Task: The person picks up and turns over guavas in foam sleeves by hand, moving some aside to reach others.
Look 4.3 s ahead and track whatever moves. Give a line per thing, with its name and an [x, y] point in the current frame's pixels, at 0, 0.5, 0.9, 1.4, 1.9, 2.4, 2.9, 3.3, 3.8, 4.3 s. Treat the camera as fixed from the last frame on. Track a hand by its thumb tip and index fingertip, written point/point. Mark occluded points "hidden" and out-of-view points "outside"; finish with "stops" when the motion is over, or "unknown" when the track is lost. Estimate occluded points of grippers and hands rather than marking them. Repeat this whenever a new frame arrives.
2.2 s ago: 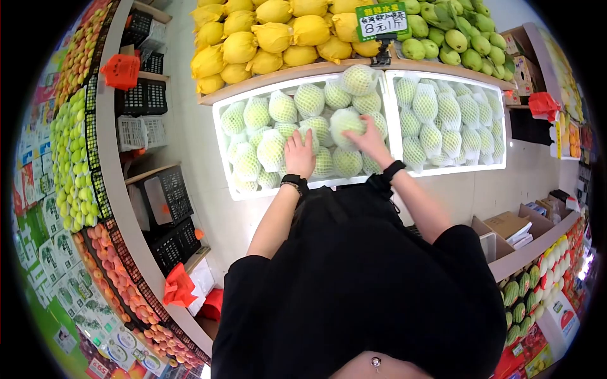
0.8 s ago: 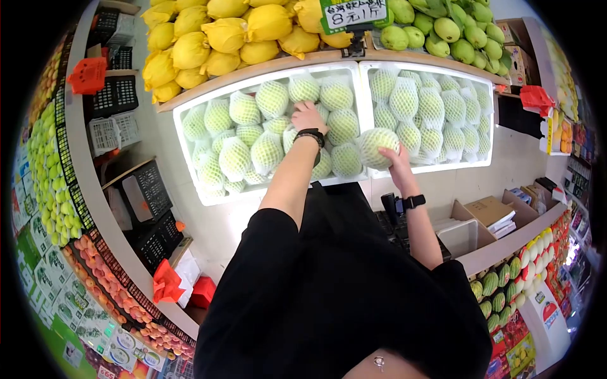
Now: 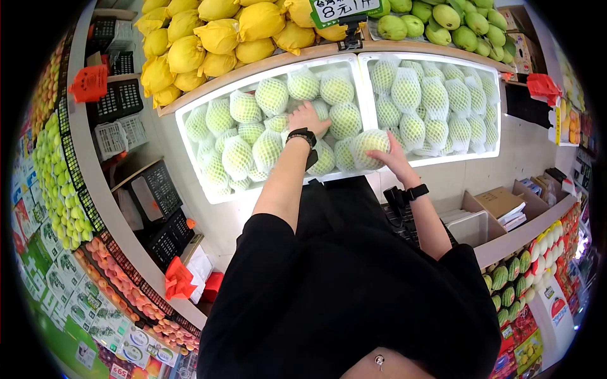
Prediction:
green guava in white foam sleeve: [369, 149] [353, 152] [330, 135] [326, 141] [328, 137] [329, 133] [335, 142] stops
left hand: [328, 122]/[304, 104] [323, 121]/[302, 105] [312, 155]/[299, 130] [300, 161]/[310, 134] [294, 167]/[308, 142] [297, 165]/[303, 124] [305, 166]/[288, 133] [369, 144]/[359, 119] [391, 74]/[379, 60] [396, 69]/[370, 58]
right hand: [370, 151]/[378, 134] [354, 159]/[364, 134] [325, 152]/[330, 118] [323, 155]/[323, 120] [322, 151]/[342, 124] [321, 146]/[348, 123] [404, 204]/[401, 197] [426, 221]/[420, 219] [426, 225]/[422, 224] [425, 205]/[421, 202]

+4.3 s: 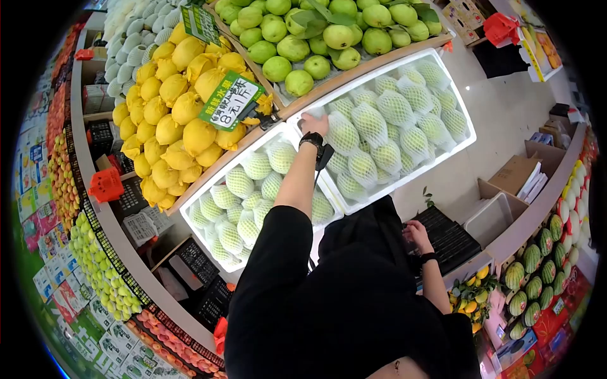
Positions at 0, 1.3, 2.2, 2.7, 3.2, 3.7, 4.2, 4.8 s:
left hand: [326, 116]/[302, 115] [372, 187]/[353, 158] [398, 181]/[385, 157] [394, 181]/[384, 157] [357, 233]/[344, 222] [330, 233]/[321, 224] [336, 228]/[329, 220] [358, 208]/[349, 199]
right hand: [409, 226]/[406, 224] [439, 185]/[434, 183] [456, 175]/[451, 174] [444, 180]/[441, 181] [384, 164]/[392, 145] [382, 164]/[393, 137] [377, 169]/[388, 138] [385, 168]/[388, 140]

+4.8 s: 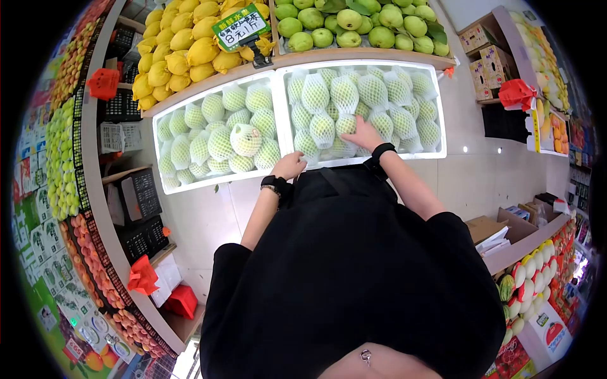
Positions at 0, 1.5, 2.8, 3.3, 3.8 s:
green guava in white foam sleeve: [322, 130] [325, 131] [355, 121] [380, 126] [414, 117]
left hand: [304, 162]/[300, 154] [335, 127]/[311, 120] [329, 102]/[340, 97] [369, 141]/[357, 104] [396, 152]/[374, 93]
right hand: [343, 136]/[357, 116] [418, 180]/[414, 179] [362, 144]/[359, 103] [386, 150]/[379, 108] [406, 141]/[411, 112]

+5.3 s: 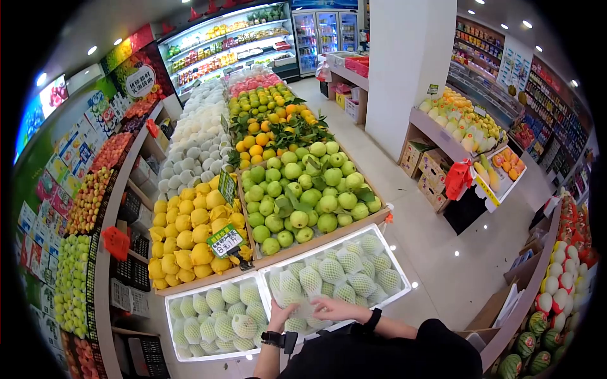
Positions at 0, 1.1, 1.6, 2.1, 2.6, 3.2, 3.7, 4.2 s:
left hand: [297, 305]/[282, 294] [313, 309]/[289, 301] [315, 321]/[287, 308] [299, 342]/[302, 347] [198, 360]/[194, 353] outside outside outside
right hand: [313, 315]/[311, 303] [351, 320]/[349, 311] [362, 310]/[359, 302] [333, 320]/[338, 322] [341, 278]/[337, 276] outside outside [334, 327]/[318, 310]

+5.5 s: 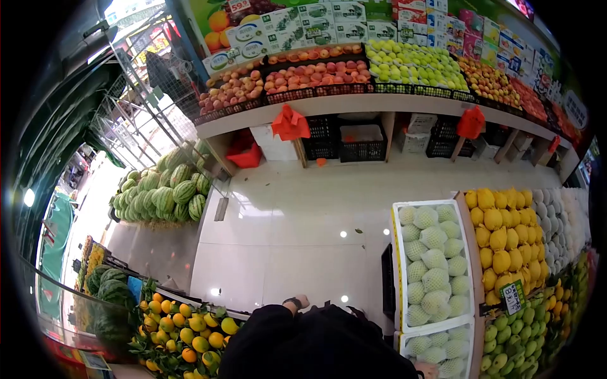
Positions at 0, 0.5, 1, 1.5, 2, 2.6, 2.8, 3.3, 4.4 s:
left hand: [310, 304]/[307, 306] [334, 305]/[331, 305] [385, 323]/[385, 321] [369, 334]/[368, 333] [370, 342]/[368, 340] [386, 359]/[382, 358] [399, 372]/[394, 370] [391, 356]/[389, 354] [386, 346]/[386, 344]
right hand: [418, 369]/[423, 365] [419, 365]/[432, 365] outside outside outside outside outside outside outside

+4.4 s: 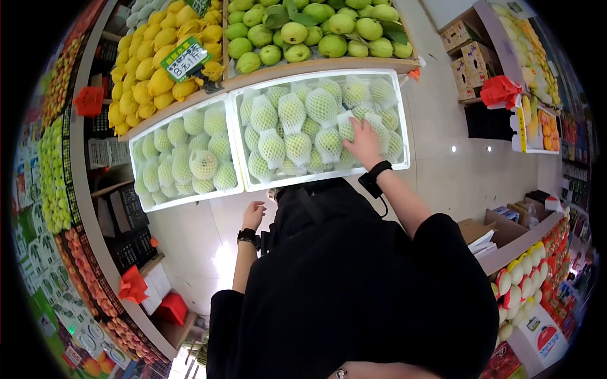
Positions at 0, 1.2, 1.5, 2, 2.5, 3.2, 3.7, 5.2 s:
left hand: [261, 207]/[262, 203] [272, 223]/[273, 220] [270, 234]/[273, 231] [269, 234]/[270, 231] [269, 217]/[271, 215] [283, 228]/[285, 227] [281, 232]/[283, 230] [275, 231]/[276, 228]
right hand: [347, 139]/[354, 118] [374, 149]/[371, 125] [376, 123]/[384, 101] [342, 114]/[344, 86] [346, 145]/[361, 121] [346, 113]/[363, 93] [337, 104]/[347, 86] [338, 105]/[350, 88]

